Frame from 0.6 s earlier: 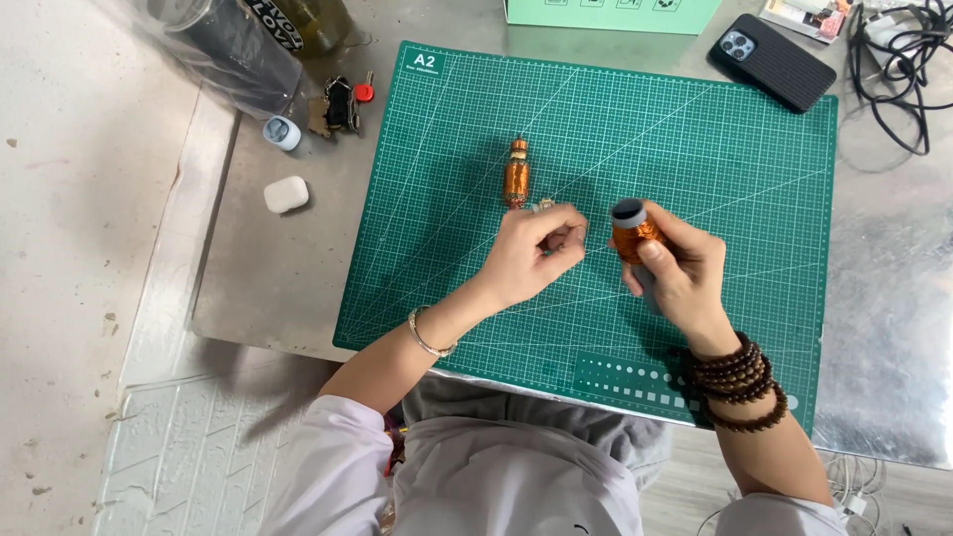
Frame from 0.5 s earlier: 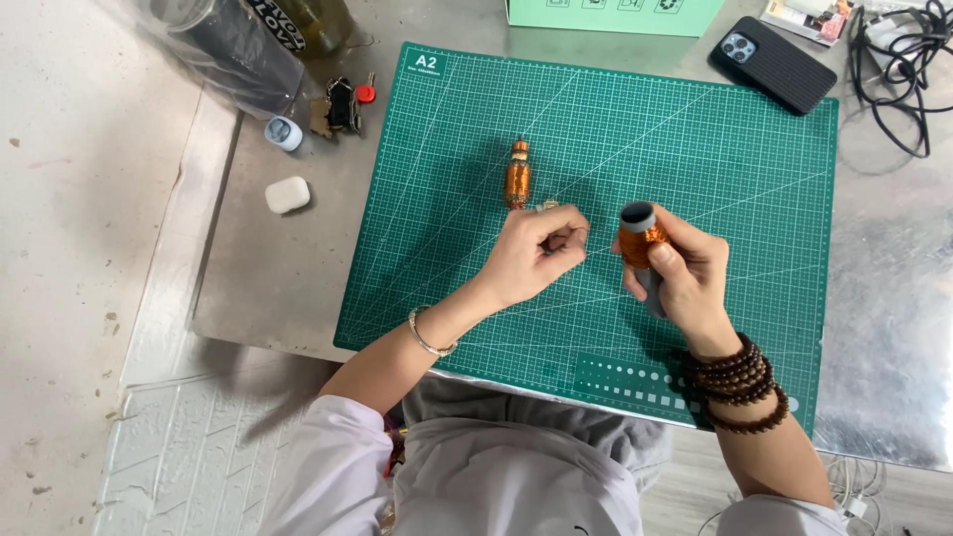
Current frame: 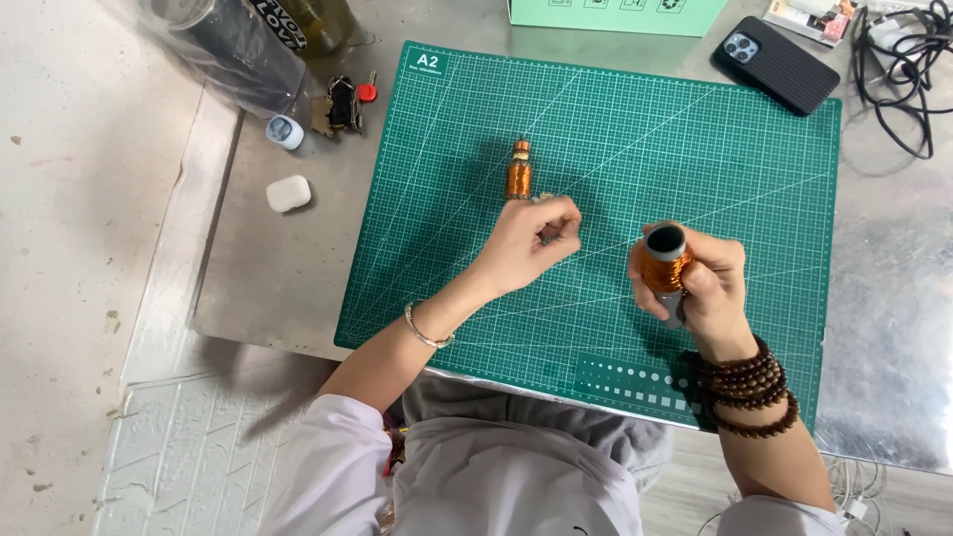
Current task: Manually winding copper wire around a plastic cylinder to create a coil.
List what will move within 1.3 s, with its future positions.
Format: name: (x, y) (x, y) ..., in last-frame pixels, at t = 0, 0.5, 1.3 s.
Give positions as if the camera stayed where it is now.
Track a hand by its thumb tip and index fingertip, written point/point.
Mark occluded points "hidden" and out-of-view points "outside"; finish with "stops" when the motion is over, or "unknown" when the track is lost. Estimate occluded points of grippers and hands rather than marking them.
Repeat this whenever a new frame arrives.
gray plastic cylinder wound with copper wire: (666, 268) (667, 253) (679, 232)
left hand: (577, 229)/(575, 243) (555, 203)/(550, 216) (566, 213)/(575, 228)
right hand: (690, 266)/(647, 223) (695, 249)/(649, 208) (701, 226)/(677, 180)

